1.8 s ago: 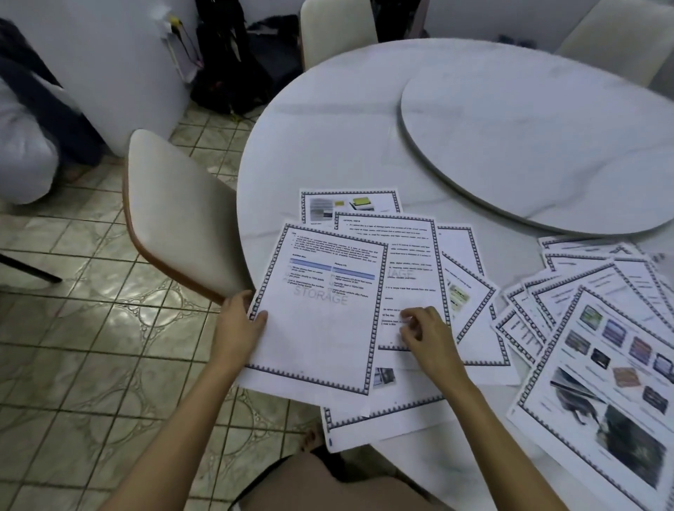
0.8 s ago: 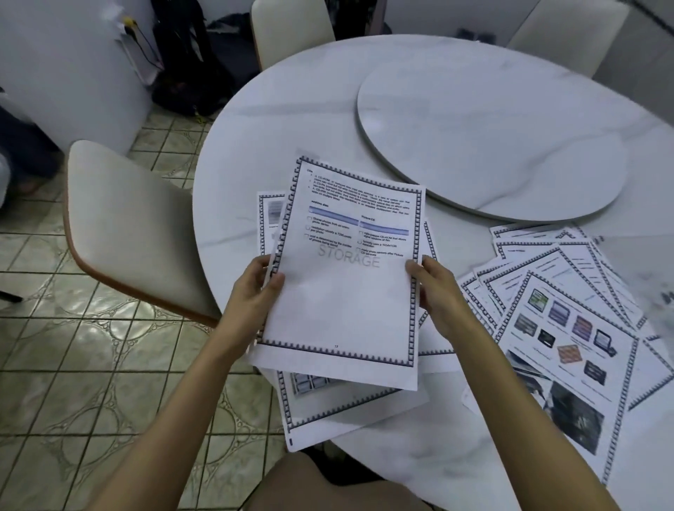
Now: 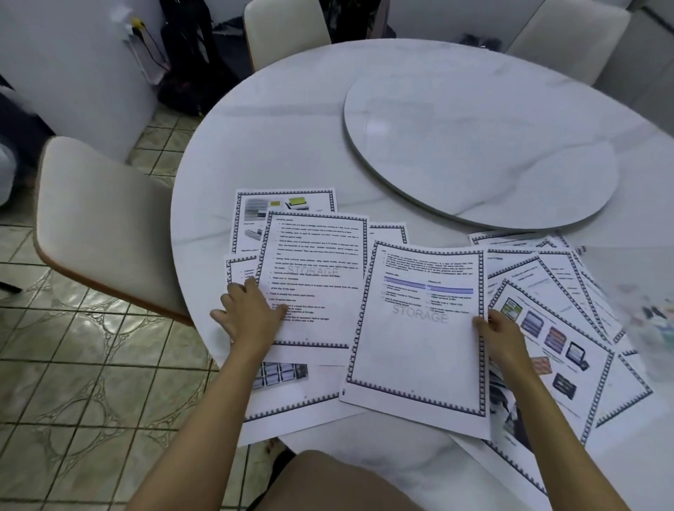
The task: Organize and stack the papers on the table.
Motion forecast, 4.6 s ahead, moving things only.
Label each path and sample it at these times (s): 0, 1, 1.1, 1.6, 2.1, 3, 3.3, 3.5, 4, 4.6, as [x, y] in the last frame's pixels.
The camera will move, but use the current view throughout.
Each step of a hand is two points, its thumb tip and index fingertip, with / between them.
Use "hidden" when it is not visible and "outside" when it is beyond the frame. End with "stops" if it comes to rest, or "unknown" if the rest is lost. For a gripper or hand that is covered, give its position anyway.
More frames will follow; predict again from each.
printed sheet with blue table: [421, 329] [437, 300] [445, 311] hidden hidden hidden hidden hidden hidden hidden
printed sheet full of text: [313, 282] [343, 261] [359, 279] [386, 305] [432, 309] [425, 309] [416, 301] [400, 298] hidden hidden
printed sheet with building and server photos: [292, 377] [292, 377] [292, 377] [292, 377] [301, 337] [271, 336] [240, 287] [246, 244] [315, 253] [345, 269]
left hand: [284, 302]/[247, 279] [275, 262]/[276, 260] [293, 273]/[293, 270] [326, 295]/[323, 286] [234, 348]/[201, 345] [199, 350]/[198, 348] [167, 308]/[165, 302] [167, 271]/[166, 267] [257, 257]/[257, 255] [249, 253]/[234, 241]
right hand: [477, 314]/[470, 316] [452, 285]/[443, 275] [445, 283]/[439, 275] [438, 284]/[430, 281] [479, 291]/[477, 286] [473, 293]/[468, 287] [463, 287]/[457, 284] [439, 281]/[435, 277] [383, 267]/[376, 262] [401, 275]/[400, 267]

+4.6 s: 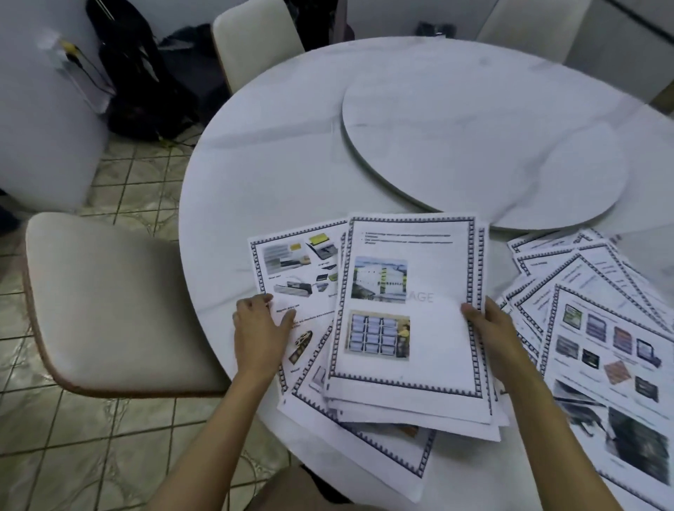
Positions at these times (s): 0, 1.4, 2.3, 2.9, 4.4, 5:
printed sheet with building and server photos: [405, 310] [457, 311] [478, 310] [481, 329] hidden hidden
printed sheet with card reader and microfilm pictures: [300, 287] [312, 229] [289, 210] [334, 283] [462, 339] [456, 349]
left hand: [290, 308]/[267, 297] [251, 218]/[251, 217] [229, 235]/[225, 235] [282, 278]/[277, 274] [410, 293]/[400, 292] [337, 296]/[331, 281]
right hand: [463, 304]/[456, 295] [510, 304]/[504, 293] [535, 308]/[529, 296] [541, 325]/[534, 315] [549, 310]/[526, 310] [517, 326]/[508, 315]

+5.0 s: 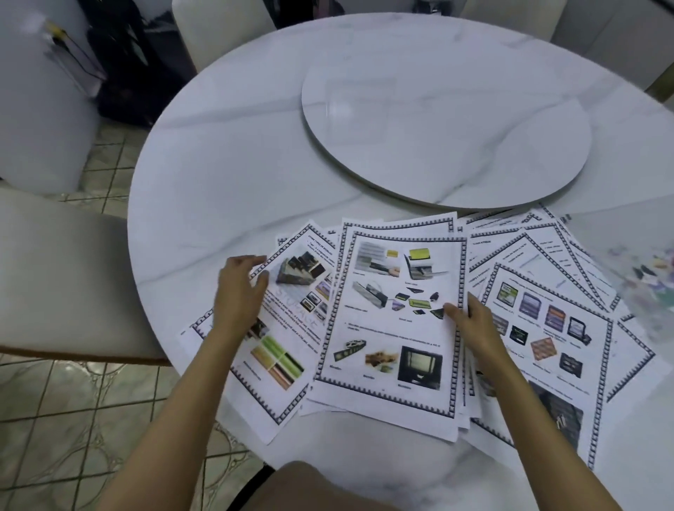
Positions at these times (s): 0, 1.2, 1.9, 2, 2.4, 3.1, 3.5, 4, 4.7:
printed sheet with card reader and microfilm pictures: [392, 325] [405, 324] [402, 327] [414, 324] hidden hidden hidden hidden hidden
printed sheet with tape and striped card pictures: [279, 327] [235, 320] [161, 192] [222, 212] [388, 306] [444, 333] [501, 328] [502, 328] [473, 320]
printed sheet with short bullet list: [332, 395] [332, 395] [332, 395] [332, 395] [332, 395] [332, 395] [332, 395] [342, 305] [314, 222]
left hand: [265, 270]/[264, 256] [243, 282]/[240, 271] [208, 191]/[205, 184] [240, 203]/[237, 197] [325, 264]/[323, 258] [332, 308]/[322, 294] [316, 322]/[269, 301] [311, 323]/[274, 304] [248, 226]/[247, 222]
right hand: [445, 302]/[441, 292] [456, 303]/[459, 289] [455, 308]/[457, 296] [456, 308]/[458, 296] [456, 303]/[453, 284] [488, 306]/[484, 292] [548, 310]/[543, 299] [550, 316]/[545, 303] [524, 304]/[521, 291]

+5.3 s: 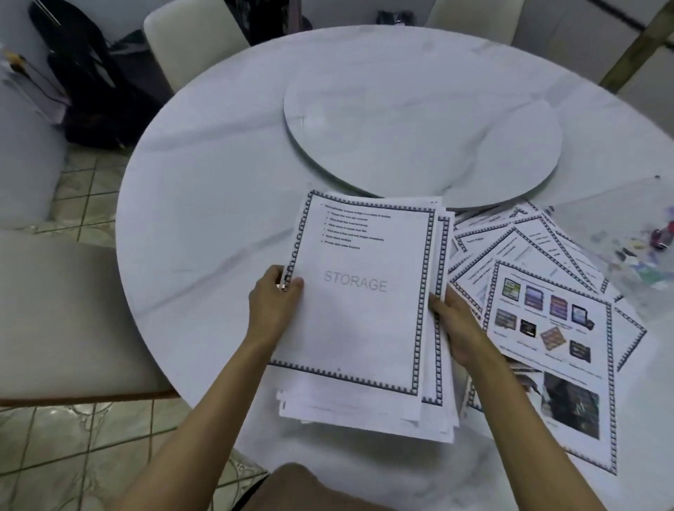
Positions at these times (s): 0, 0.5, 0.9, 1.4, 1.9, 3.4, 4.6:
printed sheet with card reader and microfilm pictures: hidden hidden hidden hidden hidden [249, 327] [244, 275]
printed sheet with short bullet list: [356, 295] [326, 309] [310, 229] [289, 221] [298, 264] [307, 317] [333, 316]
left hand: [296, 275]/[295, 273] [285, 299]/[290, 291] [278, 225]/[281, 223] [271, 222]/[258, 202] [271, 247]/[270, 230] [248, 309]/[243, 300] [268, 303]/[266, 289]
right hand: [421, 293]/[415, 278] [395, 282]/[382, 286] [393, 242]/[389, 234] [394, 225]/[394, 213] [395, 243]/[394, 248] [398, 289]/[396, 285] [394, 291]/[391, 286]

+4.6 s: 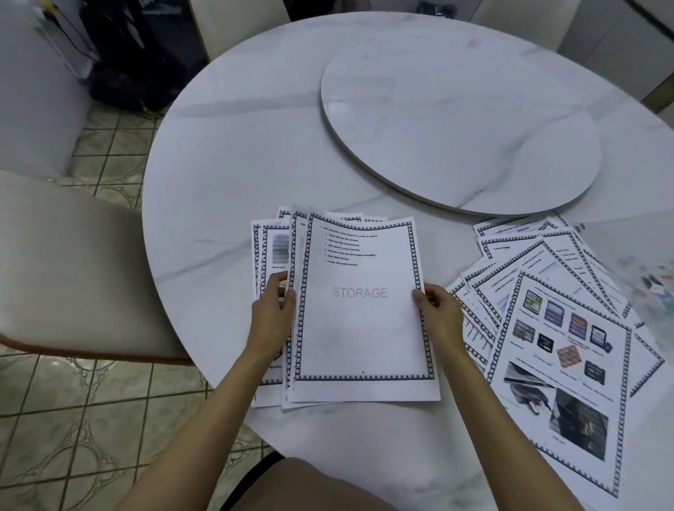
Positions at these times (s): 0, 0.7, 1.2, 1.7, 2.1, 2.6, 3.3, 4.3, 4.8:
printed sheet with tape and striped card pictures: [295, 274] [334, 295] [321, 303] [335, 308] [349, 305] [353, 309] [370, 308] [370, 308] [385, 304]
printed sheet with short bullet list: [361, 306] [437, 291] [397, 281] [423, 268] [453, 257] [464, 264] [432, 305] [485, 284] [472, 313]
left hand: [291, 285]/[289, 270] [272, 280]/[274, 264] [290, 292]/[296, 278] [290, 291]/[295, 279] [286, 291]/[288, 278] [294, 291]/[286, 273] [295, 290]/[269, 282] [341, 290]/[308, 266] [324, 274]/[320, 276]
right hand: [416, 288]/[413, 284] [499, 282]/[494, 280] [459, 273]/[455, 271] [484, 265]/[480, 262] [513, 263]/[514, 262] [526, 273]/[527, 272] [491, 299]/[486, 299] [553, 286]/[552, 282] [537, 302]/[533, 300]

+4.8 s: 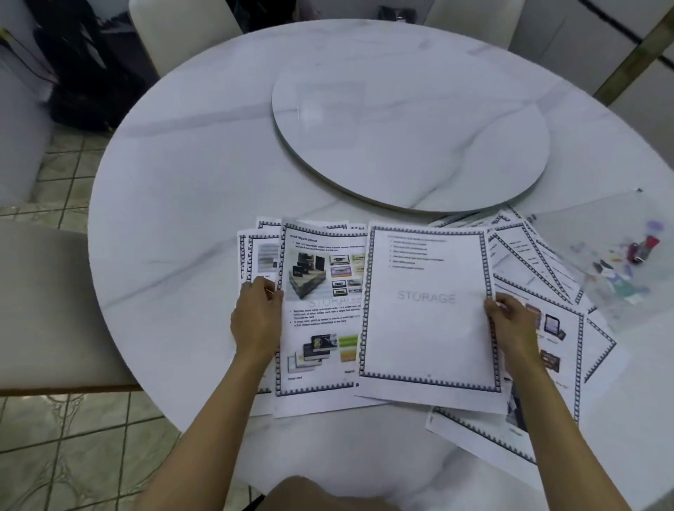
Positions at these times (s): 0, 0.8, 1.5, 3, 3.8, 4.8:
printed sheet with card reader and microfilm pictures: [261, 259] [261, 259] [261, 259] [293, 305] [209, 265] [169, 256]
printed sheet with tape and striped card pictures: [321, 314] [170, 282] [164, 280] [105, 338] stops
printed sheet with short bullet list: [429, 312] [411, 305] [383, 286] [413, 293] [375, 279] [409, 282]
left hand: [276, 286]/[272, 288] [104, 248]/[103, 246] [181, 280]/[174, 249] [243, 318]/[232, 310] [132, 253]/[133, 251] [256, 285]/[235, 274]
right hand: [488, 296]/[485, 294] [460, 277]/[464, 272] [437, 261]/[434, 261] [476, 267]/[476, 269] [439, 265]/[440, 258] [475, 276]/[478, 274]

